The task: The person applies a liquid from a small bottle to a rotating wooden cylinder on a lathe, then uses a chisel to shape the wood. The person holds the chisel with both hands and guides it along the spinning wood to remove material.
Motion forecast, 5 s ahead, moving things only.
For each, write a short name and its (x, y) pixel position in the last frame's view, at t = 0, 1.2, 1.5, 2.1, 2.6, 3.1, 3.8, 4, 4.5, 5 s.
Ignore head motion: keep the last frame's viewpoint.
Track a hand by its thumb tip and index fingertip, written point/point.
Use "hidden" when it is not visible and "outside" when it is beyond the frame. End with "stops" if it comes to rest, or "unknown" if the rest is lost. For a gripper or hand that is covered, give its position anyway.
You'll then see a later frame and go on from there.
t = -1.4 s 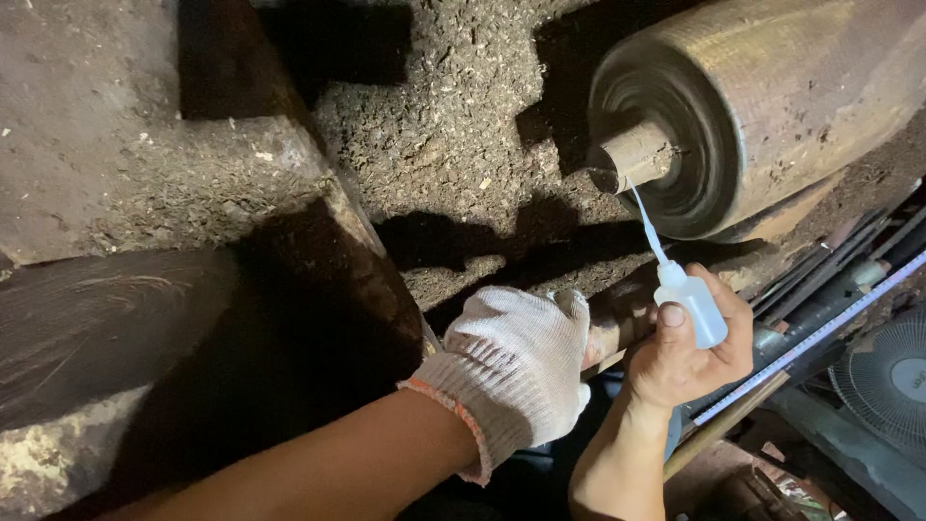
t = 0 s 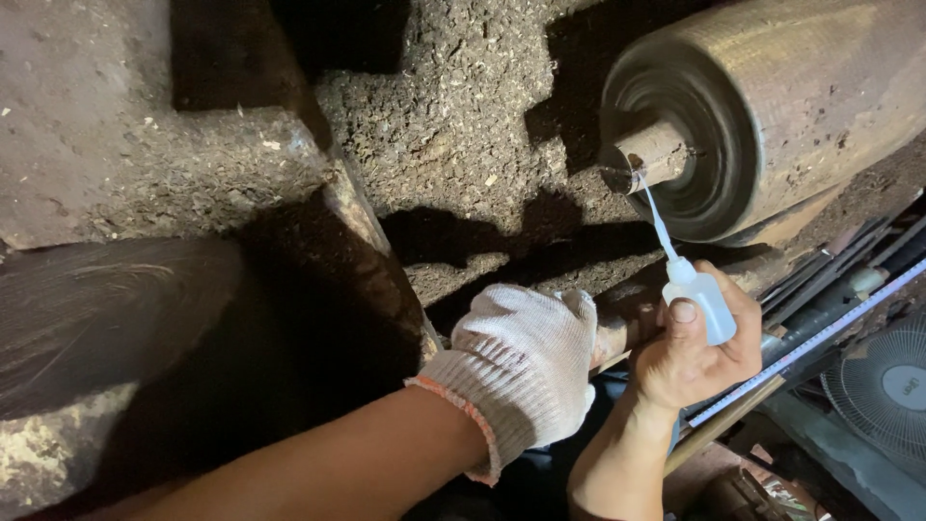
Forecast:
small plastic glue bottle with long nozzle: (697, 301) (675, 312) (686, 310) (727, 314) (563, 220) (479, 208) (486, 205) (496, 211) (499, 214) (493, 203)
wooden cylinder workpiece: (774, 113) (774, 113) (774, 113) (774, 113) (774, 113) (661, 147) (680, 154) (682, 153) (677, 152) (664, 136)
left hand: (574, 389)/(552, 301) (564, 371)/(568, 292) (562, 370)/(576, 300) (622, 356)/(564, 297) (549, 217)/(525, 225) (490, 225)/(461, 198) (506, 226)/(458, 230) (490, 232)/(473, 206) (524, 235)/(488, 208) (516, 237)/(469, 197)
right hand: (690, 309)/(702, 277) (649, 310)/(705, 286) (660, 312)/(709, 286) (699, 324)/(752, 304) (684, 280)/(745, 241) (742, 66)/(717, 110) (760, 147)/(734, 107) (757, 135)/(741, 102) (750, 114)/(726, 93) (755, 62)/(736, 84)

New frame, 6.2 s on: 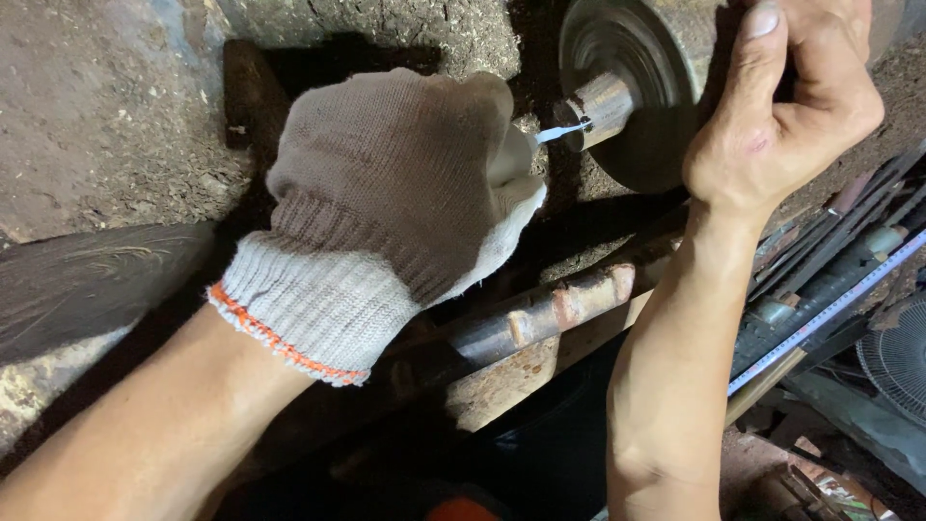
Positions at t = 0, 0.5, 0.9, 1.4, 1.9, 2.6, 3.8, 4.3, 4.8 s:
small plastic glue bottle with long nozzle: (509, 151) (502, 158) (506, 156) (509, 151) (518, 156) (501, 160) (491, 156) (465, 156) (396, 99)
wooden cylinder workpiece: (680, 75) (681, 77) (683, 75) (684, 73) (687, 75) (676, 77) (676, 85) (642, 86) (627, 102)
left hand: (532, 185)/(482, 179) (531, 183)/(477, 174) (532, 179)/(472, 168) (526, 174)/(475, 159) (518, 175)/(474, 153) (535, 185)/(476, 160) (522, 181)/(459, 170) (503, 174)/(442, 171) (441, 140)/(416, 57)
right hand: (761, 2)/(743, 20) (767, 2)/(744, 20) outside/(757, 41) outside/(759, 45) outside/(760, 22) outside/(817, 3) (783, 9)/(766, 9) outside outside

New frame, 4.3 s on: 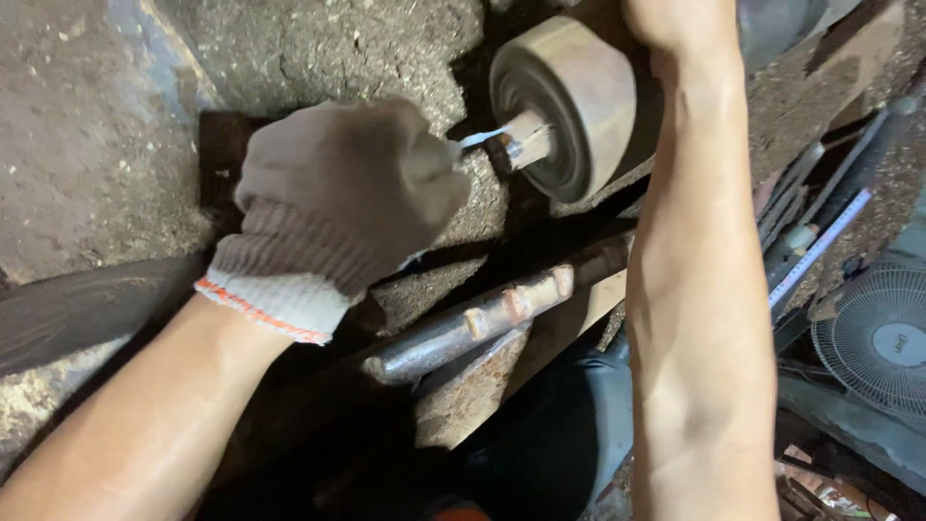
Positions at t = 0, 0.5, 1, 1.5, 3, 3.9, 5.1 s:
small plastic glue bottle with long nozzle: (430, 158) (366, 110) (175, 84) (221, 105) (470, 131) (465, 145) (468, 98)
wooden cylinder workpiece: (593, 101) (577, 114) (567, 131) (579, 86) (585, 81) (566, 115) (570, 83)
left hand: (462, 171)/(412, 173) (405, 141)/(380, 77) (259, 126)/(169, 42) (283, 141)/(216, 65) (521, 168)/(487, 94) (519, 181)/(484, 78) (400, 139)/(371, 81)
right hand: outside outside/(614, 9) (661, 156)/(681, 120) (607, 200)/(609, 180) (572, 166)/(664, 121) (632, 161)/(592, 125) (623, 143)/(574, 105)

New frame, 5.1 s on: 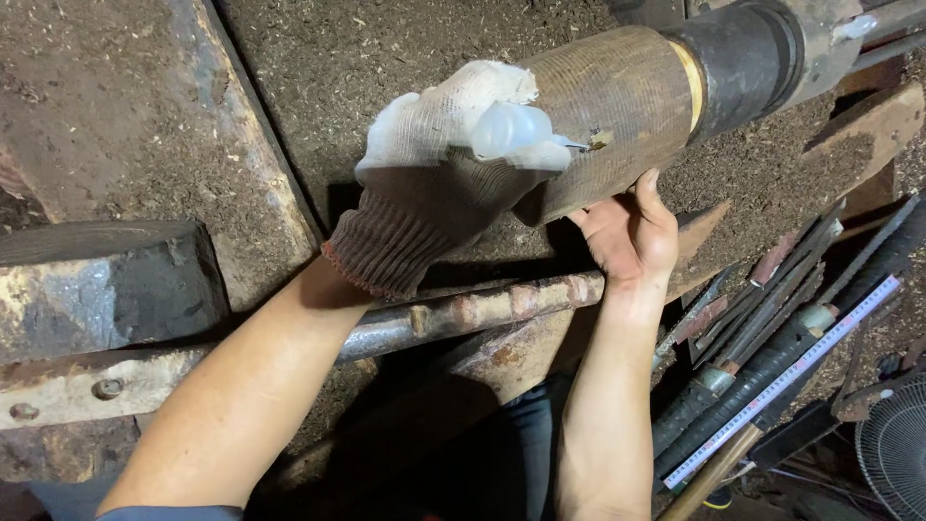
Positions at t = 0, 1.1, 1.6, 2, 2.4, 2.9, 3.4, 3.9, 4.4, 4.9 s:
small plastic glue bottle with long nozzle: (511, 130) (530, 149) (512, 135) (504, 136) (513, 137) (472, 107) (453, 43) outside (214, 68) (202, 76)
wooden cylinder workpiece: (600, 116) (599, 116) (601, 116) (599, 114) (600, 118) (598, 119) (611, 110) (620, 182) stops
left hand: (450, 164)/(430, 117) (553, 170)/(534, 115) (555, 179)/(526, 112) (545, 155)/(518, 89) (521, 140)/(505, 95) (522, 132)/(517, 113) (491, 131)/(454, 60) (252, 58)/outside (217, 69)/outside (244, 114)/(222, 25)
right hand: (654, 171)/(608, 140) (651, 166)/(614, 136) (652, 167)/(613, 138) (651, 167)/(611, 137) (651, 169)/(609, 142) (650, 168)/(610, 141) (662, 166)/(633, 152) (408, 271)/(393, 247) (404, 237)/(401, 226) (382, 249)/(371, 201)

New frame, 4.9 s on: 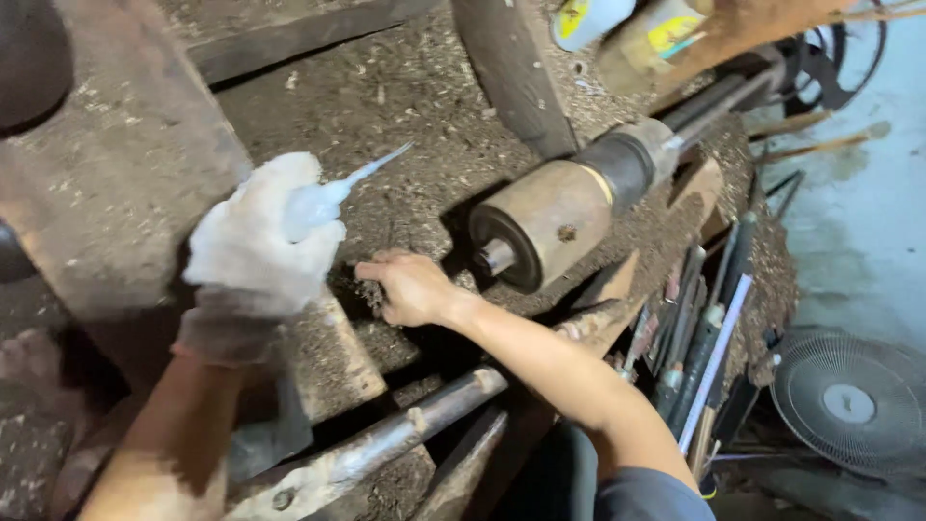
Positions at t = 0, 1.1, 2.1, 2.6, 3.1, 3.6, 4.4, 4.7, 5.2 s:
small plastic glue bottle with long nozzle: (313, 207) (313, 206) (285, 198) (279, 203) (294, 205) (289, 204) (317, 205) (482, 195) (533, 218)
wooden cylinder workpiece: (543, 224) (541, 230) (541, 212) (541, 215) (544, 223) (544, 222) (540, 207) stops
handful of sawdust: (370, 289) (577, 214) hidden hidden hidden hidden hidden hidden hidden
left hand: (340, 222)/(321, 179) (336, 227)/(309, 174) (319, 217)/(282, 175) (310, 221)/(275, 175) (325, 223)/(292, 180) (324, 223)/(287, 180) (351, 226)/(318, 182) (507, 222)/(470, 156) (556, 236)/(536, 201)
right hand: (388, 315)/(370, 281) (549, 221)/(560, 199) (561, 236)/(587, 188) (432, 283)/(441, 209) (573, 255)/(609, 200) (556, 275)/(573, 204) (474, 260)/(502, 199) (629, 273)/(642, 253) (596, 256)/(594, 244)

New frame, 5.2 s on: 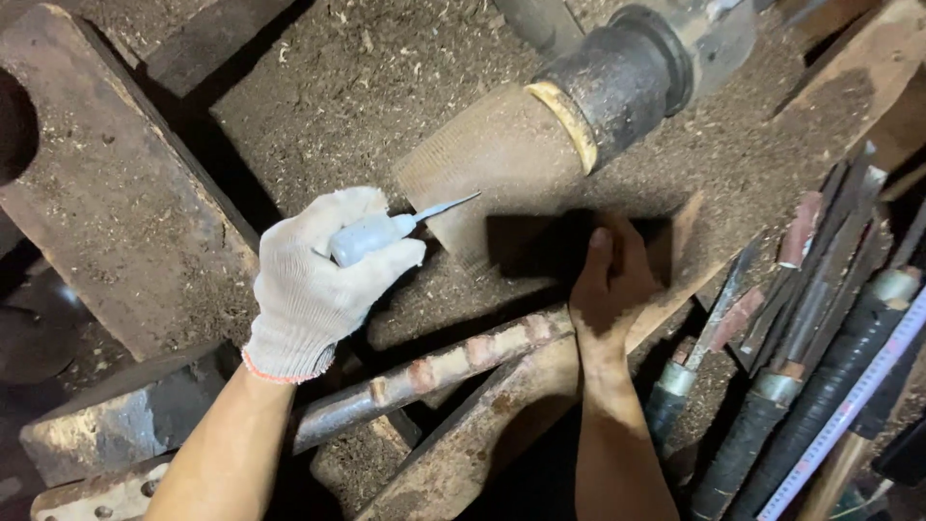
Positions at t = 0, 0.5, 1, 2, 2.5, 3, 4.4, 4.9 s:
small plastic glue bottle with long nozzle: (368, 237) (371, 242) (380, 233) (342, 238) (355, 240) (355, 233) (266, 200) (276, 193)
left hand: (415, 255)/(382, 208) (418, 255)/(380, 212) (430, 248)/(391, 200) (392, 243)/(358, 210) (402, 248)/(373, 215) (402, 241)/(364, 201) (285, 196)/(276, 174) (288, 190)/(284, 168)
right hand: (606, 235)/(611, 213) (589, 229)/(600, 210) (586, 227)/(598, 207) (579, 226)/(591, 202) (527, 234)/(571, 177) (515, 241)/(577, 170) (541, 123)/(537, 93) unknown

